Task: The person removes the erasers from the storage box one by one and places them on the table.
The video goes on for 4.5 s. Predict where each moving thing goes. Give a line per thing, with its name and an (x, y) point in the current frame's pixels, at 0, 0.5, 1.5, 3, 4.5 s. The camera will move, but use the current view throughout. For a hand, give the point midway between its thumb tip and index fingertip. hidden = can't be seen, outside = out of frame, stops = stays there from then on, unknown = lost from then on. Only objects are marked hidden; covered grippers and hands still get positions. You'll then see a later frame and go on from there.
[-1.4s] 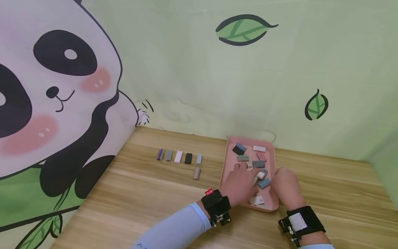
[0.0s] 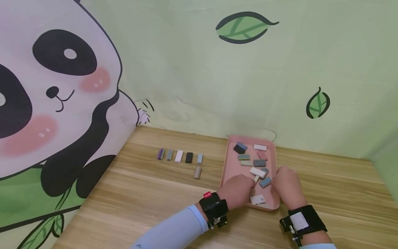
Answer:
left hand: (245, 186) (237, 169) (190, 160) (209, 152) (255, 191)

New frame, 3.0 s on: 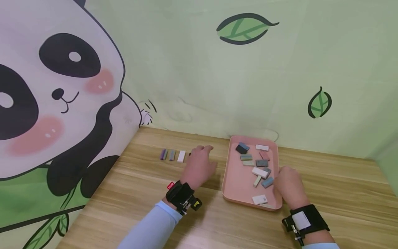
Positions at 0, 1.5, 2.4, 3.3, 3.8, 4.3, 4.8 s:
white eraser with a small mark: (260, 199) (262, 198) (248, 189) (211, 154) (183, 154) (180, 163) (180, 165)
left hand: (211, 152) (257, 191) (243, 184) (208, 153) (183, 152) (179, 161) (179, 162)

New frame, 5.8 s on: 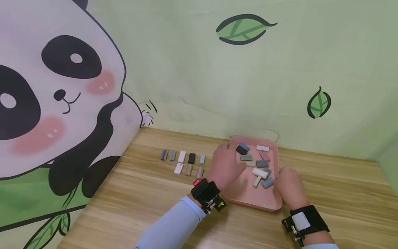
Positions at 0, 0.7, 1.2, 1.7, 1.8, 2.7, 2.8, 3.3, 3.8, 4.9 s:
narrow pale green eraser: (257, 181) hidden hidden hidden hidden (187, 146) (182, 147) (170, 159) (171, 164) hidden
left hand: (234, 152) (253, 173) (254, 176) (246, 175) (244, 174) (188, 146) (182, 147) (170, 158) (171, 163) (178, 147)

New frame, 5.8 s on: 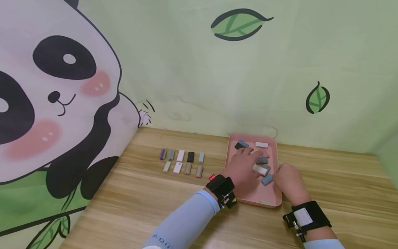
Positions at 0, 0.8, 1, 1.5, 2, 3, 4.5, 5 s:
thick white eraser: (261, 169) (256, 176) (255, 177) (251, 181) (227, 155) (161, 149) hidden (158, 165)
left hand: (254, 160) (257, 172) (254, 174) (244, 175) (224, 153) (163, 146) (169, 148) (204, 131)

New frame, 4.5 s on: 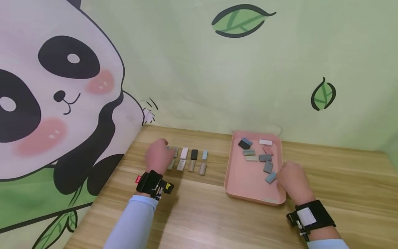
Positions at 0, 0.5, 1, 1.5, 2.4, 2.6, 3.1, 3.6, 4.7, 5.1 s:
left hand: (173, 146) (207, 129) (224, 144) (226, 157) stops
right hand: (272, 172) (272, 171) (271, 171) (272, 170) (249, 188) (253, 191) (254, 188) stops

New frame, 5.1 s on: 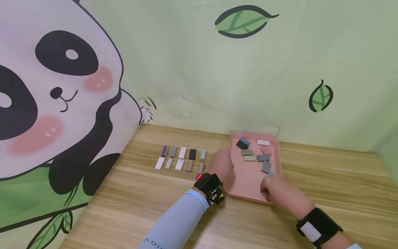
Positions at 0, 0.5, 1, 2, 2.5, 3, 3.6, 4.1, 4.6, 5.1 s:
thin pale grey-green eraser: (266, 194) (278, 168) (305, 162) (306, 166) (307, 168) (307, 168) (307, 168) (307, 168) (307, 168) hidden
light yellow-green eraser: (250, 158) (250, 158) (250, 158) (250, 158) (250, 158) (247, 159) (245, 160) (244, 163) (247, 163) (280, 150)
right hand: (255, 189) (267, 165) (294, 159) (292, 156) (254, 146) (238, 155) (238, 157) (236, 159) (240, 161) (270, 148)

